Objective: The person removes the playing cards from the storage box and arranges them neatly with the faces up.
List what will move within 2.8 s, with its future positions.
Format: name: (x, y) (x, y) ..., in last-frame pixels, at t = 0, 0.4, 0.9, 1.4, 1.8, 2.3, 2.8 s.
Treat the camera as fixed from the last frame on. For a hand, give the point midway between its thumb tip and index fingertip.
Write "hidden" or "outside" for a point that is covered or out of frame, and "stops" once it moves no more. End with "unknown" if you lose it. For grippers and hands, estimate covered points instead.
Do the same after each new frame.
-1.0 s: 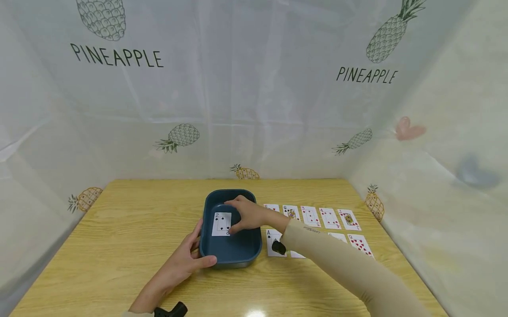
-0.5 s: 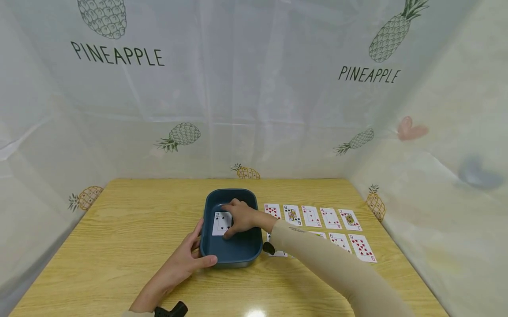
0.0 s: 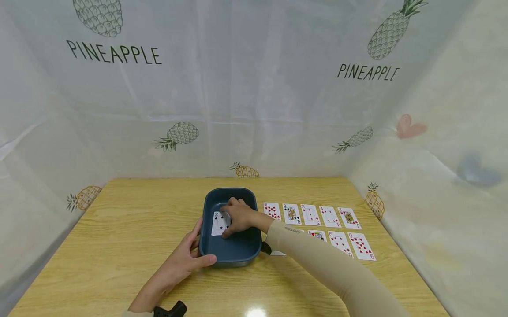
two of spades playing card: (221, 224) (221, 222) (258, 205) (317, 216) (349, 229) (371, 235) (381, 242)
right hand: (219, 226) (220, 223) (259, 208) (319, 219) (352, 231) (375, 239) (384, 247)

